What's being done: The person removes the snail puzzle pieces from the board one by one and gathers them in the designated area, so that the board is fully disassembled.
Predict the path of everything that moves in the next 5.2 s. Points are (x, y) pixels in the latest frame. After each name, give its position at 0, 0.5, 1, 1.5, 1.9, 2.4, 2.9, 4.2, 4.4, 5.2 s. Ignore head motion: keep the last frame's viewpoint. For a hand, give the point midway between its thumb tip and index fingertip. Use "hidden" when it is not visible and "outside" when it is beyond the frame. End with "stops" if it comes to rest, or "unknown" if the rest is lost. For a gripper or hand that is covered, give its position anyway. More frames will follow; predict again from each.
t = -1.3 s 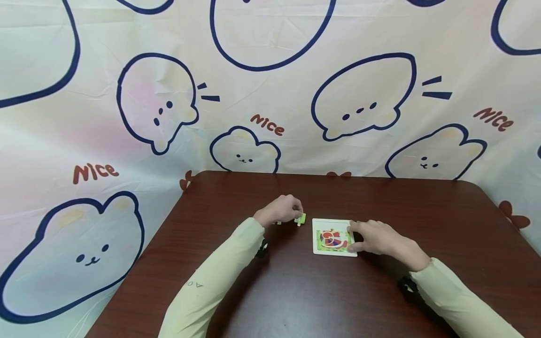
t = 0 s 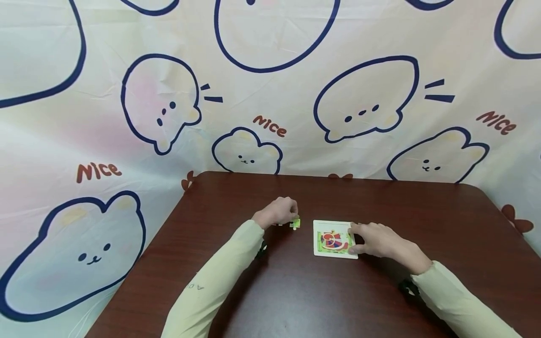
left hand: (292, 218) (304, 217) (317, 228) (320, 234) (318, 236) (317, 239) (317, 240) (317, 234) (318, 234) (317, 239)

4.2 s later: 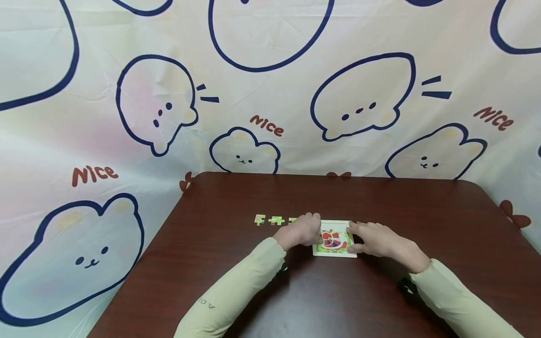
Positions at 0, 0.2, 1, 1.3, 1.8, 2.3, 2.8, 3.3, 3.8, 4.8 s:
red and green edge puzzle piece: (325, 236) (325, 236) (326, 236) (327, 237) (327, 236) (328, 236) (328, 235) (321, 231) (296, 234) (263, 234)
left hand: (316, 233) (317, 233) (315, 239) (316, 238) (317, 237) (318, 239) (319, 241) (313, 231) (290, 233) (257, 232)

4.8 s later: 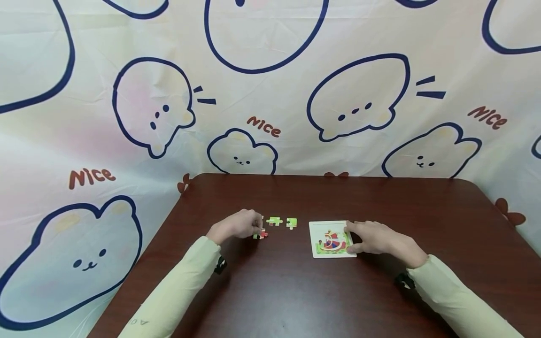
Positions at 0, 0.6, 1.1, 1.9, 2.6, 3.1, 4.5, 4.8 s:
left hand: (255, 233) (249, 231) (249, 231) (275, 225) (311, 229) (324, 229) (326, 237) (326, 236)

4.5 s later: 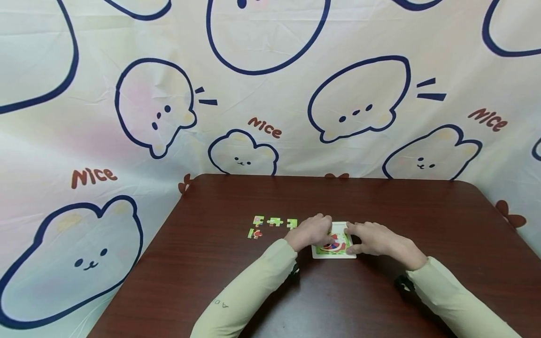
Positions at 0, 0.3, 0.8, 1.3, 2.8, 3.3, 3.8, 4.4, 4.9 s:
multicolored center puzzle piece: (333, 240) (333, 240) (333, 240) (333, 240) (334, 240) (334, 240) (333, 238) (307, 225) (293, 227)
left hand: (326, 238) (326, 237) (327, 237) (327, 238) (326, 239) (328, 243) (327, 239) (304, 226) (292, 226)

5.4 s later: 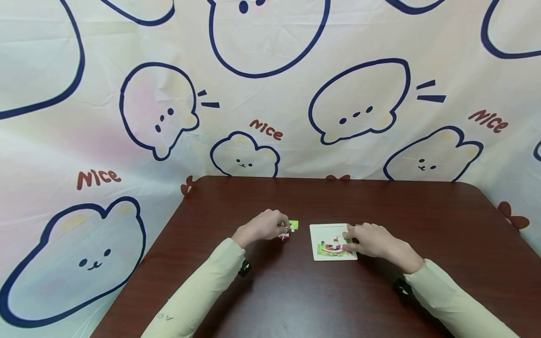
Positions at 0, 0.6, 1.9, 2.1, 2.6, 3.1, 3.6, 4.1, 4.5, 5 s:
left hand: (283, 231) (274, 235) (287, 233) (296, 233) (322, 235) (331, 237) stops

